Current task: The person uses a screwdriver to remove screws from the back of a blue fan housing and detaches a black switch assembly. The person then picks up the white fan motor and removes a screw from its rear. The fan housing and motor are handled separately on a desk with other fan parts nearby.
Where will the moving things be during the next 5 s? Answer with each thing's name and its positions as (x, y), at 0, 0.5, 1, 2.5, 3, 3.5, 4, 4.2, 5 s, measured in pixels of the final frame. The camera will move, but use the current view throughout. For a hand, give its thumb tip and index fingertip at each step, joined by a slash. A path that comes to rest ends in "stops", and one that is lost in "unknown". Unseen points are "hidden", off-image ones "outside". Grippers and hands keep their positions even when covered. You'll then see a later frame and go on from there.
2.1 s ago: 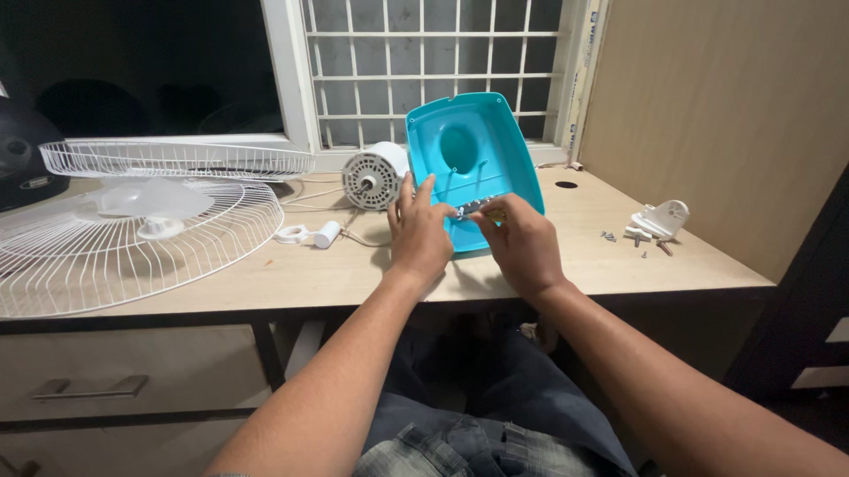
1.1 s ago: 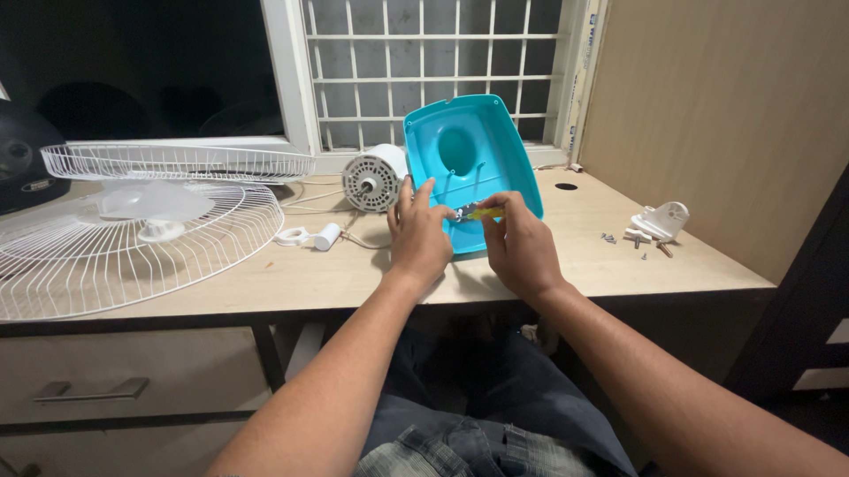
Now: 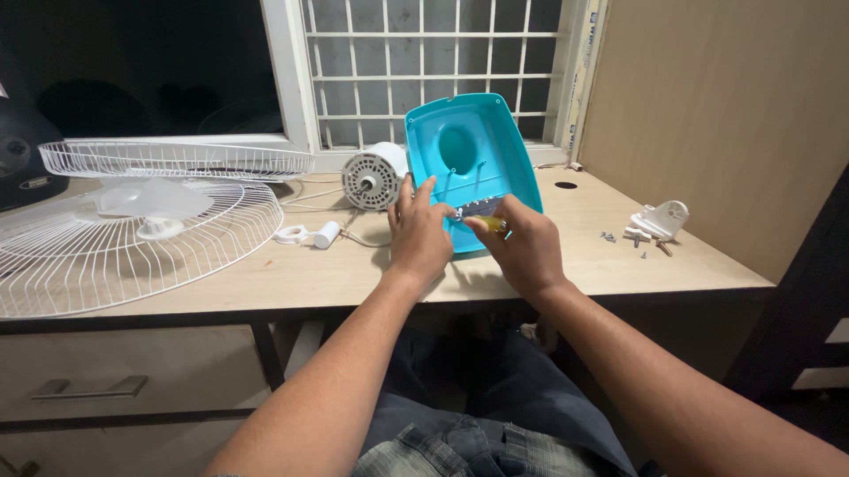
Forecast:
right hand: (468, 224)/(495, 220) (473, 219)/(503, 229) (469, 223)/(494, 220) (486, 213)/(492, 195) (478, 216)/(489, 209) (476, 223)/(486, 195) (485, 215)/(498, 192) (486, 211)/(493, 193) (498, 199)/(505, 184)

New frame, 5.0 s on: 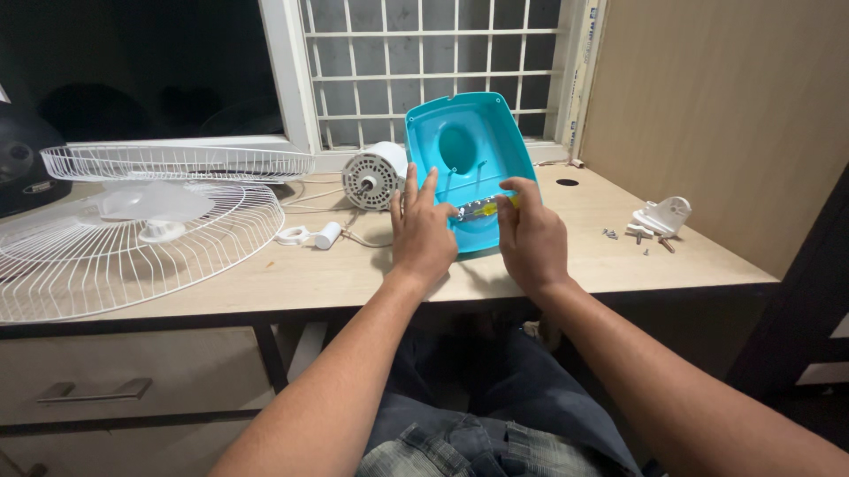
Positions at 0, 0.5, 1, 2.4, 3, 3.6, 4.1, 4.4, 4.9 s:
right hand: (500, 199)/(507, 184) (495, 212)/(501, 178) (488, 212)/(494, 195) (485, 212)/(491, 199) (484, 210)/(492, 200) (484, 214)/(494, 196) (486, 216)/(495, 200) (492, 211)/(496, 197) (490, 214)/(490, 189)

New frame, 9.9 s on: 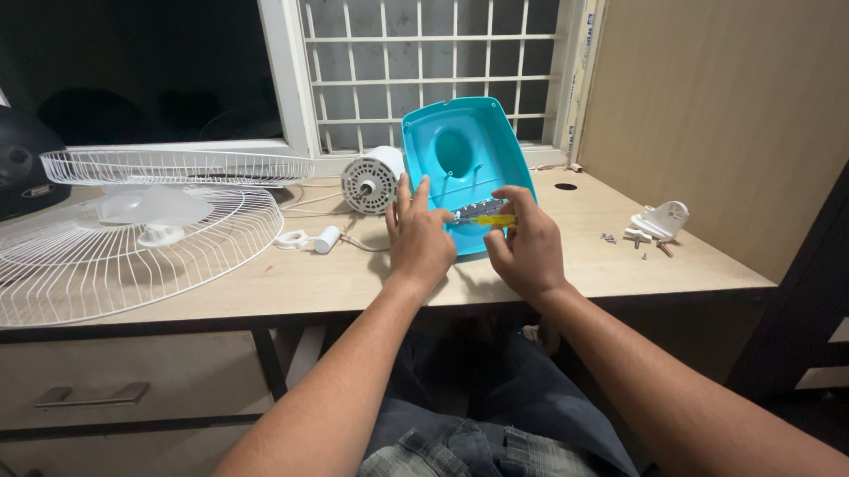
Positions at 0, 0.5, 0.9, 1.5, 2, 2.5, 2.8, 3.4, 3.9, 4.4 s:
yellow-handled screwdriver: (492, 220) (490, 213) (490, 215) (490, 213) (489, 215) (497, 206) (501, 208) stops
left hand: (437, 233)/(452, 226) (437, 231)/(452, 224) (436, 231)/(452, 223) (451, 229)/(454, 214) (457, 226)/(455, 222) (455, 214)/(450, 210) (454, 212)/(448, 207) (459, 215)/(455, 209) stops
right hand: (497, 229)/(499, 195) (495, 209)/(502, 199) (492, 207)/(502, 197) (494, 207)/(502, 199) (492, 208)/(500, 201) (507, 196)/(515, 198) (511, 196)/(516, 202) (522, 204)/(521, 217) (531, 198)/(529, 207) (530, 199)/(528, 209)

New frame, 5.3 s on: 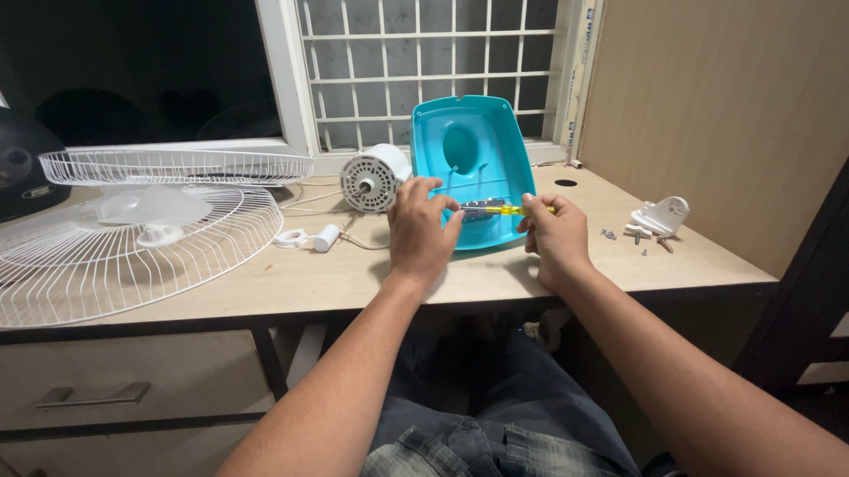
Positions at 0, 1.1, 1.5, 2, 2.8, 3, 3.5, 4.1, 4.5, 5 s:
yellow-handled screwdriver: (508, 211) (507, 212) (507, 212) (512, 210) (518, 213) (516, 214) (516, 216) (526, 220) (545, 267) (640, 276)
left hand: (463, 216)/(456, 214) (462, 232)/(458, 223) (462, 230)/(457, 225) (464, 224)/(465, 215) (463, 223)/(469, 205) (463, 223)/(469, 204) (466, 225)/(470, 206) (463, 225)/(469, 215) (477, 208)/(481, 185) (591, 234)/(589, 202)
right hand: (525, 198)/(527, 207) (514, 200)/(523, 195) (515, 206)/(523, 192) (526, 203)/(531, 192) (536, 196)/(536, 198) (536, 198)/(535, 198) (534, 199)/(535, 202) (558, 207)/(551, 198) (530, 212)/(520, 209) (602, 239)/(604, 237)

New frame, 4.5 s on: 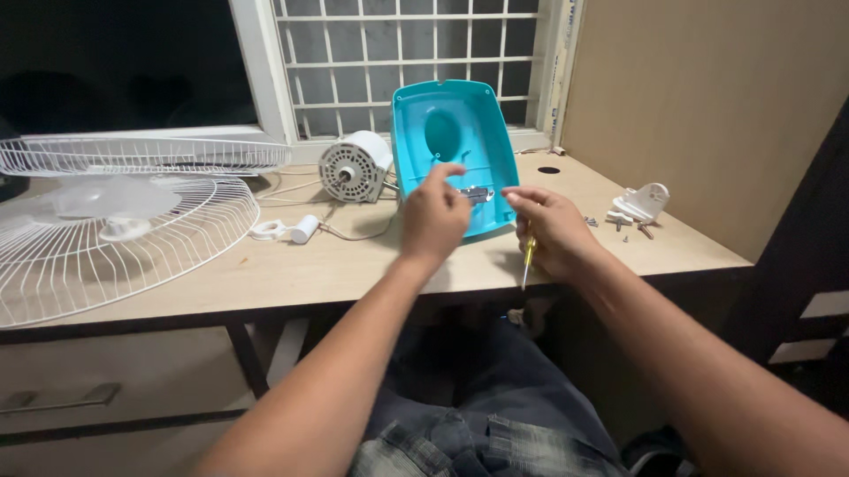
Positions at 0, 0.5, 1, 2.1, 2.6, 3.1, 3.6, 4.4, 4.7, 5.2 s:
yellow-handled screwdriver: (528, 254) (620, 262) (671, 278) (681, 285) (691, 285) (695, 283) (703, 282) (698, 279) (696, 289) (692, 284)
left hand: (459, 195)/(462, 172) (572, 221)/(571, 189) (618, 249)/(612, 239) (613, 242)/(614, 238) (612, 242)/(614, 237) (610, 242)/(613, 239) (609, 240)/(612, 239) (629, 223)/(618, 226) (614, 240)/(611, 234) (618, 245)/(621, 246)
right hand: (512, 199)/(503, 196) (583, 225)/(586, 223) (634, 252)/(634, 245) (634, 252)/(633, 244) (643, 250)/(640, 239) (651, 253)/(650, 249) (656, 249)/(661, 249) (633, 233)/(633, 235) (634, 248)/(634, 243) (631, 245)/(631, 243)

